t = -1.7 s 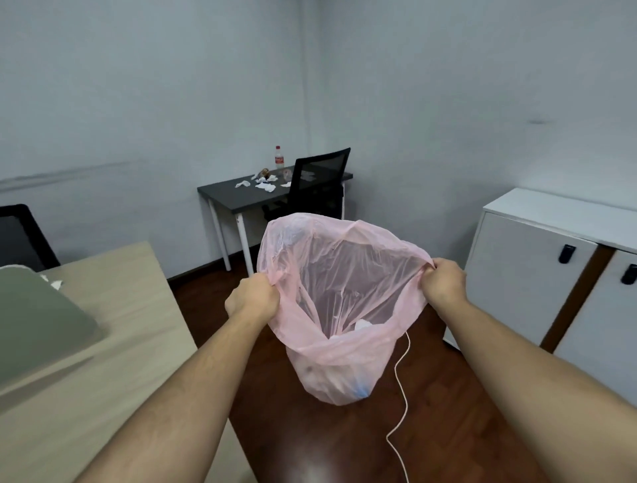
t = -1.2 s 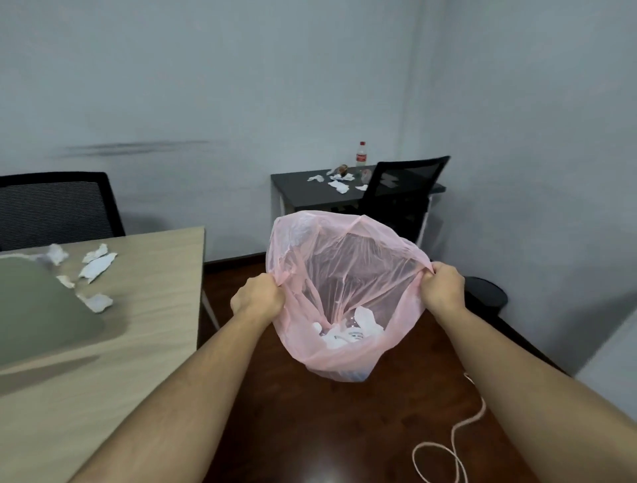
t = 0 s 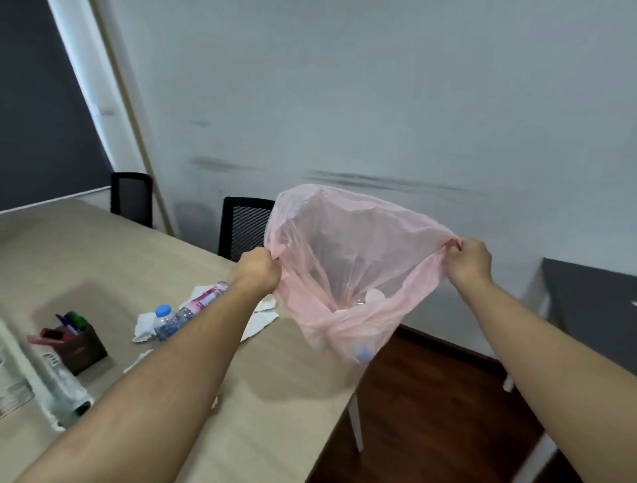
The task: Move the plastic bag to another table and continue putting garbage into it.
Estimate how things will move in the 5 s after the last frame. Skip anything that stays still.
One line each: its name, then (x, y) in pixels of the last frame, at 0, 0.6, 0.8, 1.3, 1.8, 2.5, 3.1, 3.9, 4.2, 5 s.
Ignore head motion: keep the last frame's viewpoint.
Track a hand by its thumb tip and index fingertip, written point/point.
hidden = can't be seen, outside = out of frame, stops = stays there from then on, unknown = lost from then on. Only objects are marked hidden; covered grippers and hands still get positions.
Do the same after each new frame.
pink plastic bag: (356, 269) (330, 277) (328, 280) (301, 303) stops
white tissue piece: (203, 384) (203, 384) (203, 384) (203, 384) (208, 387) (242, 351) (272, 320) hidden hidden hidden
long white tissue piece: (258, 324) (258, 324) (258, 324) (258, 324) (246, 334) (230, 350) (290, 304) hidden hidden hidden
folded white tissue: (138, 361) (138, 361) (138, 361) (138, 361) (138, 361) (138, 361) (138, 361) (138, 361) (157, 348) (156, 365)
yellowish crumpled paper ball: (206, 338) (206, 338) (206, 338) (206, 338) (206, 338) (206, 338) (206, 338) (206, 338) (206, 338) (187, 349)
left hand: (272, 257)/(271, 270) (276, 285)/(272, 289) (285, 286)/(272, 289) (237, 263)/(207, 275) (212, 376)/(195, 363) (193, 394)/(200, 393) (273, 322)/(273, 320) (226, 333)/(222, 343) (170, 343)/(153, 344) (142, 378)/(151, 377)
right hand: (458, 246)/(446, 258) (381, 255)/(383, 265) (373, 259)/(378, 259) (284, 247)/(275, 240) (215, 368)/(211, 357) (229, 360)/(228, 364) (297, 313)/(289, 310) (266, 343)/(262, 349) (206, 358)/(191, 342) (195, 356)/(183, 350)

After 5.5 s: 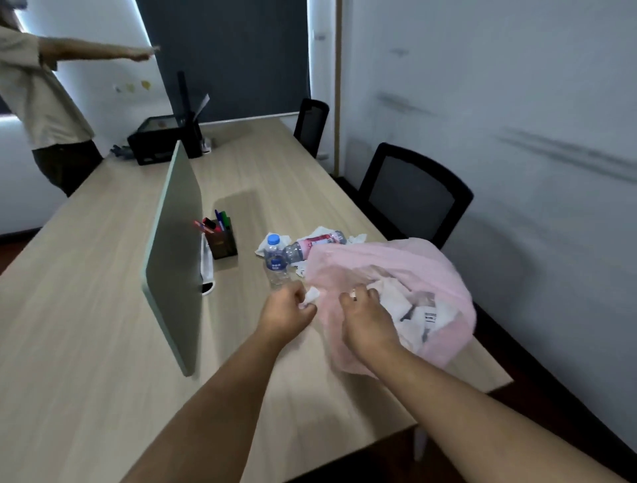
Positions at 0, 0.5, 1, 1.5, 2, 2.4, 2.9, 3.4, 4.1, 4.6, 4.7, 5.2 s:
pink plastic bag: (393, 304) (393, 304) (376, 302) (389, 263) (384, 271) (334, 271) (315, 273) (326, 272) (310, 279) (330, 292) (334, 290) (343, 317)
folded white tissue: (311, 296) (358, 329) (358, 329) (358, 329) hidden hidden hidden hidden hidden hidden hidden hidden
yellowish crumpled paper ball: (353, 295) (374, 316) (395, 338) hidden hidden hidden hidden hidden hidden hidden hidden hidden
left hand: (308, 304)/(301, 304) (335, 305)/(326, 296) (339, 308)/(329, 311) (297, 247)/(296, 257) (270, 237)/(276, 238) (248, 243)/(257, 247) (229, 251)/(242, 240) (294, 224)/(271, 226) (286, 240)/(267, 205) (248, 293)/(235, 300) (233, 282)/(219, 290) (297, 293)/(270, 246)
right hand: (353, 311)/(344, 289) (397, 312)/(396, 293) (425, 285)/(437, 254) (477, 222)/(462, 219) (460, 235)/(455, 237) (411, 245)/(401, 243) (382, 243)/(373, 250) (381, 243)/(369, 243) (355, 230)/(326, 227) (392, 243)/(389, 249) (397, 239)/(399, 241) (369, 264)/(344, 244)

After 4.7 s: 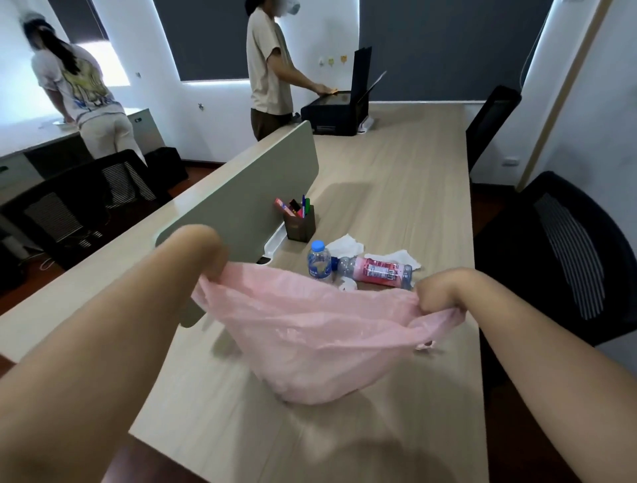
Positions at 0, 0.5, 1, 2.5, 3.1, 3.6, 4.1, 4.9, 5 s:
pink plastic bag: (320, 332) (329, 364) (340, 368) (340, 368) (340, 368) (340, 368) (340, 368) (338, 374) (346, 376)
small water bottle with blue label: (320, 262) (320, 262) (320, 262) (320, 262) (318, 259) (329, 258) (300, 326) stops
bottle with pink label: (376, 271) (376, 271) (376, 271) (376, 271) (364, 260) (446, 236) (376, 325) (355, 320) (355, 320)
left hand: (200, 275)/(198, 275) (272, 313)/(278, 254) (282, 326)/(308, 288) (308, 250)/(314, 229) (322, 245)/(324, 236) (317, 228)/(320, 226) (305, 309)/(312, 295) (278, 292)/(301, 288) (294, 281)/(301, 288)
right hand: (426, 318)/(431, 322) (375, 328)/(370, 287) (389, 305)/(400, 282) (379, 252)/(375, 242) (377, 274)/(383, 255) (465, 243)/(451, 230) (380, 329)/(396, 323) (373, 355)/(387, 360) (379, 321)/(388, 328)

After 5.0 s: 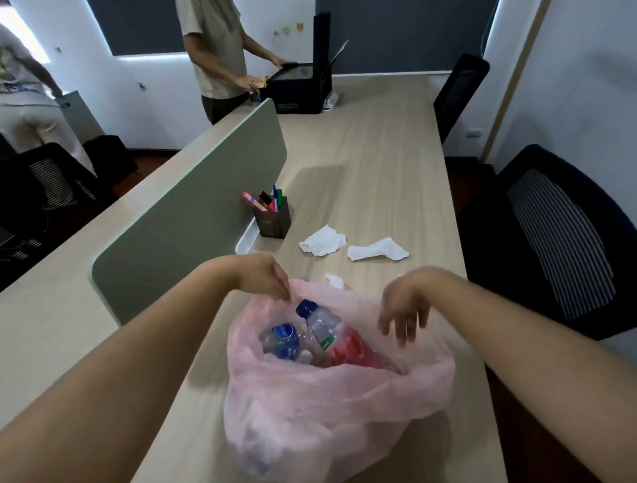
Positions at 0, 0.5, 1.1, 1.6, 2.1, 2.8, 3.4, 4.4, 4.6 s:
pink plastic bag: (333, 383) (333, 383) (333, 383) (333, 383) (333, 383) (333, 383) (333, 383) (317, 287) (321, 289)
small white tissue scrap: (335, 281) (339, 281) (332, 240) hidden hidden hidden hidden hidden hidden
crumpled white tissue: (412, 282) (405, 282) (394, 237) hidden hidden hidden hidden hidden hidden
wide white tissue: (322, 241) (322, 241) (322, 241) (322, 241) (330, 237) (333, 233) (328, 343) hidden hidden
white tissue strip: (378, 250) (378, 250) (378, 250) (378, 250) (366, 248) (377, 243) (382, 338) hidden hidden
left hand: (279, 296)/(289, 302) (332, 291)/(342, 274) (332, 240)/(334, 238) (323, 307)/(336, 299) (324, 251)/(323, 225) (316, 232)/(322, 234) (321, 320)/(330, 314) (258, 273)/(260, 237) (256, 277)/(262, 241)
right hand: (381, 330)/(390, 336) (409, 291)/(407, 271) (388, 241)/(392, 238) (377, 309)/(361, 297) (374, 255)/(373, 237) (382, 243)/(381, 240) (382, 320)/(378, 314) (394, 248)/(375, 224) (410, 236)/(410, 216)

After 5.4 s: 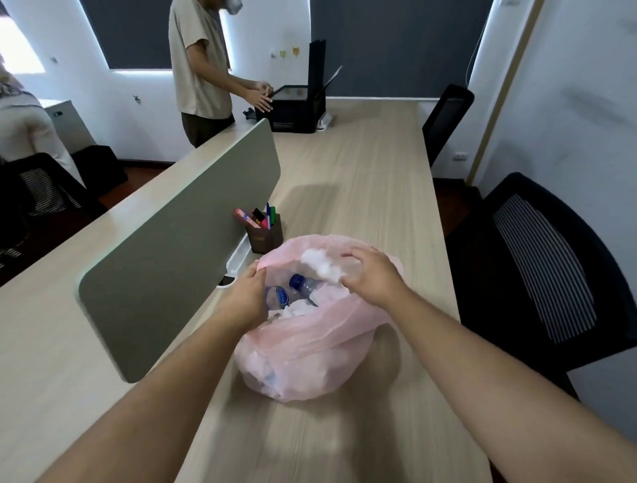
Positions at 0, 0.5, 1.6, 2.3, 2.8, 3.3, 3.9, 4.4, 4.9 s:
pink plastic bag: (314, 319) (316, 315) (351, 281) stops
black mesh office chair: (545, 267) (545, 267) (545, 267) (587, 277) outside outside stops
twisted white tissue: (324, 264) (326, 287) hidden hidden hidden hidden hidden hidden hidden
crumpled white tissue wad: hidden hidden hidden outside outside outside (551, 349) (546, 356) (521, 262)
long twisted white tissue: hidden hidden hidden outside outside outside (561, 399) (577, 381) (565, 243)
left hand: (263, 306)/(267, 266) (265, 298)/(264, 265) (531, 347)/(521, 272) outside/(608, 309) outside (618, 384)/(600, 344) (531, 381)/(539, 364) (521, 355)/(531, 352) (512, 253)/(512, 255)
right hand: (344, 275)/(341, 257) (387, 283)/(384, 277) (587, 243)/(608, 218) outside outside outside (582, 411)/(572, 408) (595, 392)/(588, 386) (588, 254)/(578, 256)

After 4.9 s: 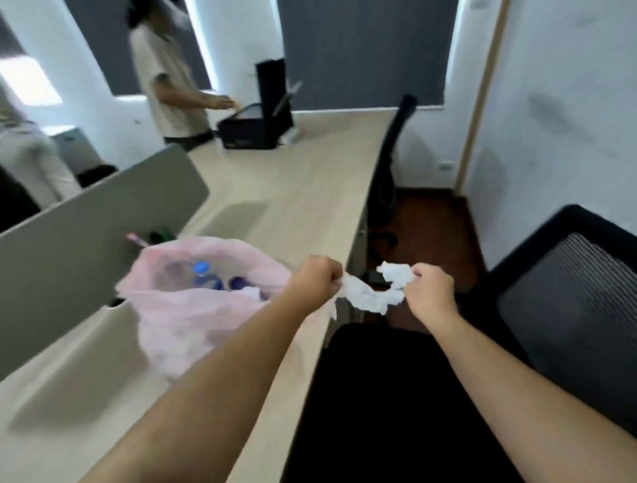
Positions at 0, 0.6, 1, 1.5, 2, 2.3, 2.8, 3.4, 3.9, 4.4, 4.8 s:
pink plastic bag: (199, 304) (199, 304) (199, 304) (199, 304) (199, 304) (199, 304) (199, 304) (199, 304) (199, 304) (199, 304) (211, 313)
black mesh office chair: (567, 309) (567, 309) (567, 309) (567, 309) (628, 349) (563, 338) (454, 309) (380, 291) stops
crumpled white tissue wad: (358, 294) (198, 268) stops
long twisted white tissue: (396, 275) (239, 284) (250, 290) stops
left hand: (332, 286)/(334, 288) (179, 281)/(183, 269) (245, 233)/(247, 221) outside outside outside/(600, 383) (469, 456)/(464, 349) (358, 421)/(371, 338) (331, 422)/(328, 367) (154, 291)/(149, 276) (156, 291)/(159, 279)
right hand: (417, 289)/(410, 289) (238, 281)/(232, 263) (303, 235)/(299, 224) outside outside (632, 341)/(617, 327) (491, 308)/(493, 292) (403, 291)/(413, 279) (395, 282)/(419, 254) (265, 271)/(259, 274) (274, 305)/(273, 291)

